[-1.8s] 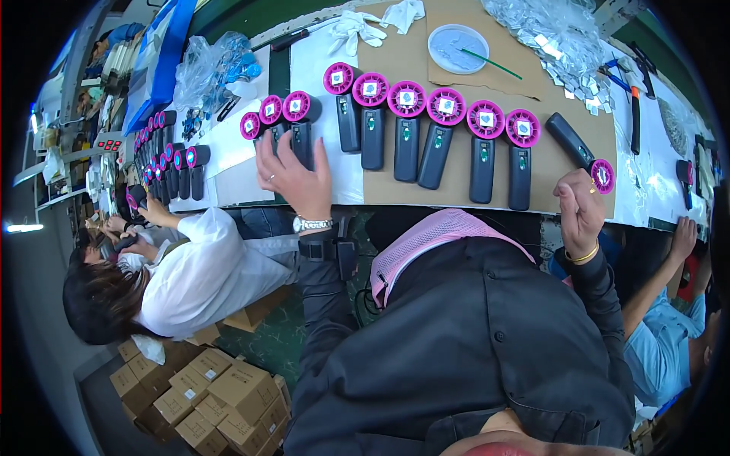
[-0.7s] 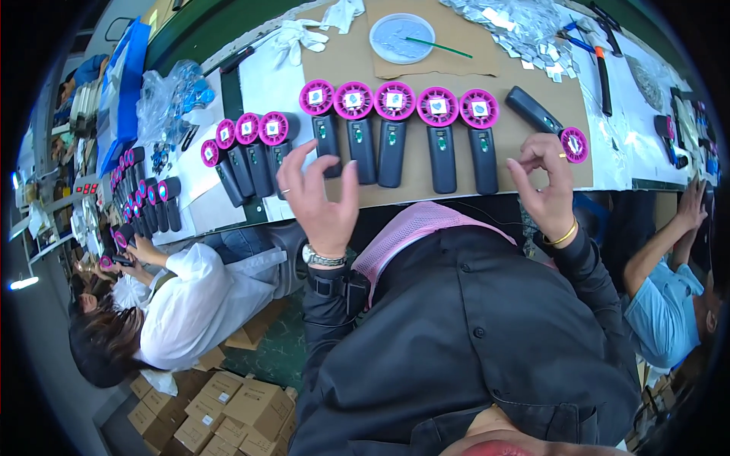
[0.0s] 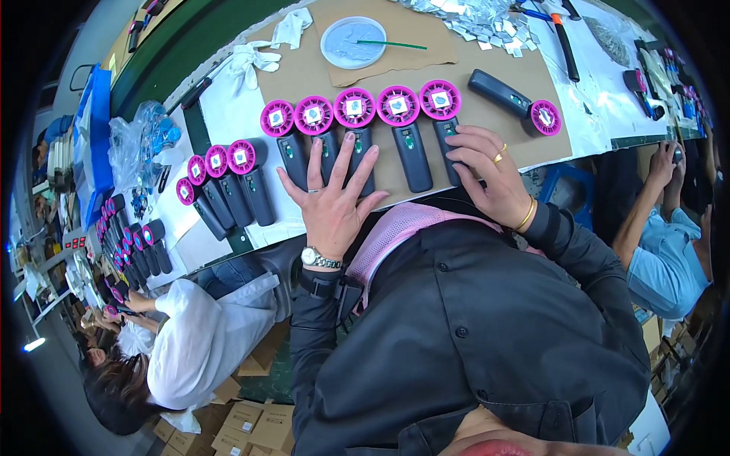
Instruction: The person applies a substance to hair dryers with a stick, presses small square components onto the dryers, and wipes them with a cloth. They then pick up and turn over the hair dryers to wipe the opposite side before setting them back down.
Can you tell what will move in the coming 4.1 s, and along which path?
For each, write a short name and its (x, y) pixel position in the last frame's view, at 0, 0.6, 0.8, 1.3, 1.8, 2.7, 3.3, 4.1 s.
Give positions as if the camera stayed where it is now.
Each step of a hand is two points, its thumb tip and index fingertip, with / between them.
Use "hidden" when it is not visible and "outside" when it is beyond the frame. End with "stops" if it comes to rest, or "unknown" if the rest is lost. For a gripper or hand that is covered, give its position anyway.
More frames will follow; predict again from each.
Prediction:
pink and black hair dryer: (359, 140) (355, 146) (358, 143) (351, 129) (345, 127) stops
pink and black hair dryer: (407, 138) (396, 152) (400, 150) (385, 141) (380, 144) (373, 128) (383, 140) (383, 140)
pink and black hair dryer: (447, 131) (421, 125) (426, 122) (417, 124) (413, 122) (414, 109) stops
pink and black hair dryer: (514, 101) (514, 101) (514, 101) (514, 101) (514, 101) (527, 101) (478, 128) (487, 124)
small white square component: (546, 117) (546, 117) (546, 117) (546, 117) (546, 117) (511, 103) (485, 94) hidden
left hand: (385, 196)/(376, 151) (386, 193)/(370, 152) (406, 200)/(385, 154) (408, 196)/(391, 151) (318, 194)/(275, 167) (442, 162)/(413, 113) (425, 165)/(418, 129) (471, 125)/(476, 104)
right hand: (460, 166)/(455, 152) (432, 165)/(427, 152) (436, 164)/(430, 151) (430, 162)/(423, 144) (420, 175)/(396, 155) (528, 116)/(517, 71) (480, 136)/(452, 127) (477, 63)/(476, 47)

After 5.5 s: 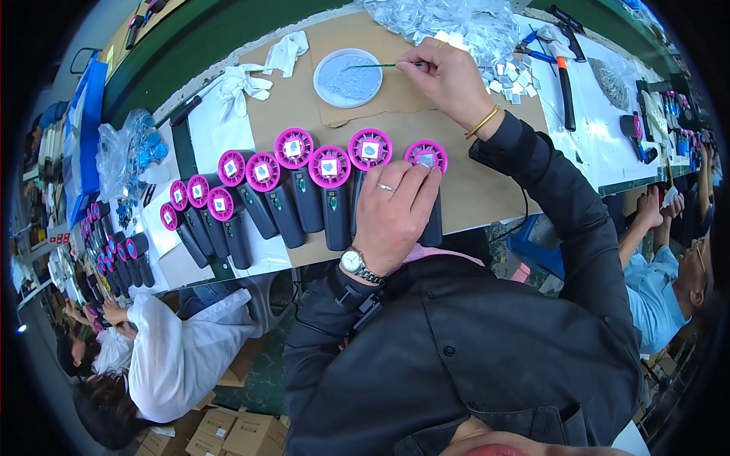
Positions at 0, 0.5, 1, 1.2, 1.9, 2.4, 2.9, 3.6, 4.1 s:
thin green stick: (378, 65) (378, 65) (400, 54) (401, 55) (466, 94) (474, 182) (455, 181) (468, 191) (466, 195)
small white square component: (425, 161) (427, 164) (428, 167) (430, 178) stops
right hand: (402, 66)/(405, 62) (403, 65)/(404, 64) (437, 60)/(426, 60) (441, 60)/(429, 61) (518, 113)/(500, 108) (508, 197)/(513, 185) (496, 211)/(483, 198) (506, 209)/(503, 198) (508, 222)/(496, 210)

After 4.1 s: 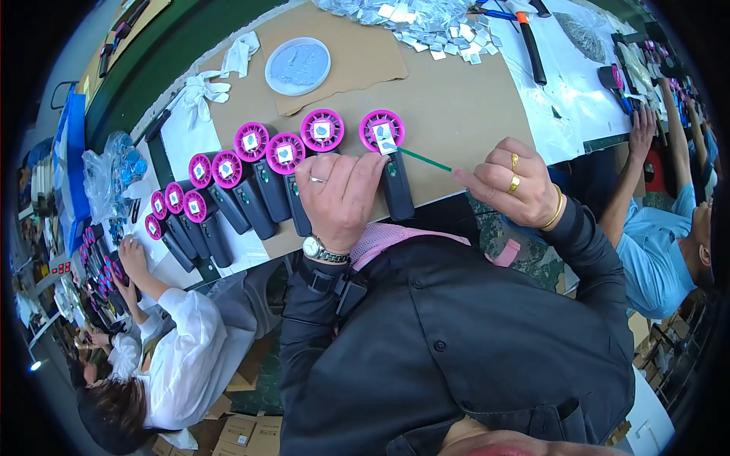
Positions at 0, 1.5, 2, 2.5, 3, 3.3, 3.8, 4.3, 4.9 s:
thin green stick: (422, 158) (346, 59) (334, 64) stops
small square metal plate: hidden hidden hidden hidden (462, 61) (463, 61) (410, 102) (375, 126) (376, 131)
left hand: (376, 162)/(375, 154) (366, 174)/(356, 180) (318, 188)/(340, 151) (312, 177)/(311, 139) (312, 171)/(308, 125) (304, 170)/(308, 125) (374, 163)/(346, 99) (377, 159)/(345, 91) (379, 156)/(342, 89)
right hand: (481, 185)/(461, 172) (393, 54)/(378, 42) (498, 57)/(488, 57) (476, 58)/(482, 57) (464, 60)/(478, 55) (467, 60)/(478, 54) (424, 93)/(412, 84) (383, 120)/(376, 112) (384, 124)/(379, 115)

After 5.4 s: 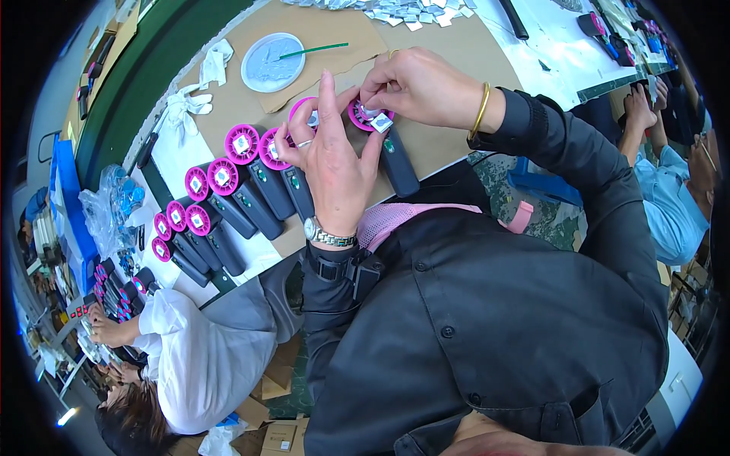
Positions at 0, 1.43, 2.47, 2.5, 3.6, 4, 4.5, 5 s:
cloth-wrapped hammer with orange and black handle: (510, 13) (510, 13) (510, 13) (510, 13) outside (475, 103) (452, 102) (469, 91)
right hand: (375, 101)/(370, 97) (377, 113)/(377, 89) (375, 115)/(379, 91) (375, 113)/(378, 90) (519, 12)/(515, 6) (515, 125)/(496, 89) (504, 123)/(476, 94) (512, 120)/(483, 91)

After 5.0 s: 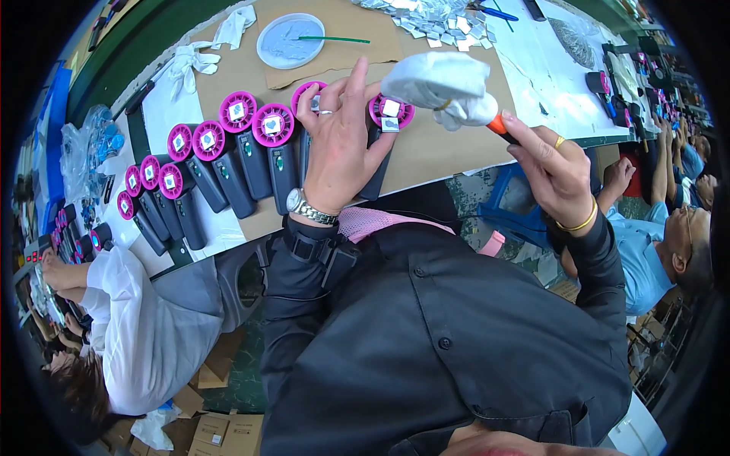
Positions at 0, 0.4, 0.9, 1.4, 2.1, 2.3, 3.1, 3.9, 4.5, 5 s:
cloth-wrapped hammer with orange and black handle: (479, 112) (484, 106) (516, 67) (525, 15) (528, 31) stops
small white square component: (390, 124) (390, 124) (390, 124) (390, 124) (390, 124) (396, 123) (389, 109) stops
left hand: (390, 130)/(365, 58) (387, 130)/(365, 58) (390, 133)/(364, 63) (385, 143)/(356, 71) (358, 137)/(347, 84) (370, 134)/(367, 76) (381, 129)/(377, 63) (378, 126)/(368, 56) (384, 127)/(373, 62) (384, 131)/(377, 72)
right hand: (506, 150)/(488, 117) (515, 145)/(500, 108) (522, 102)/(531, 66) (523, 29)/(538, 20) (414, 116)/(414, 97) (416, 135)/(417, 116) (398, 116)/(393, 93) (396, 130)/(390, 110) (380, 110)/(395, 91) (388, 80)/(402, 55)

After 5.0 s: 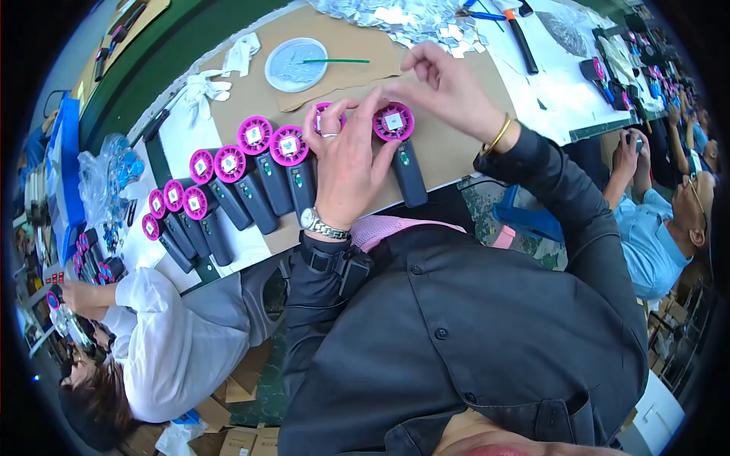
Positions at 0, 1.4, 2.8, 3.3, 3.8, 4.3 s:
thin green stick: (336, 62) (326, 54) (412, 59) (428, 134) stops
left hand: (392, 144)/(379, 90) (400, 147)/(384, 101) (395, 147)/(381, 109) stops
right hand: (390, 95)/(400, 70) (344, 48)/(350, 48) (461, 69)/(447, 70) (473, 151)/(463, 147) (465, 160)/(449, 153) (463, 159)/(452, 154)

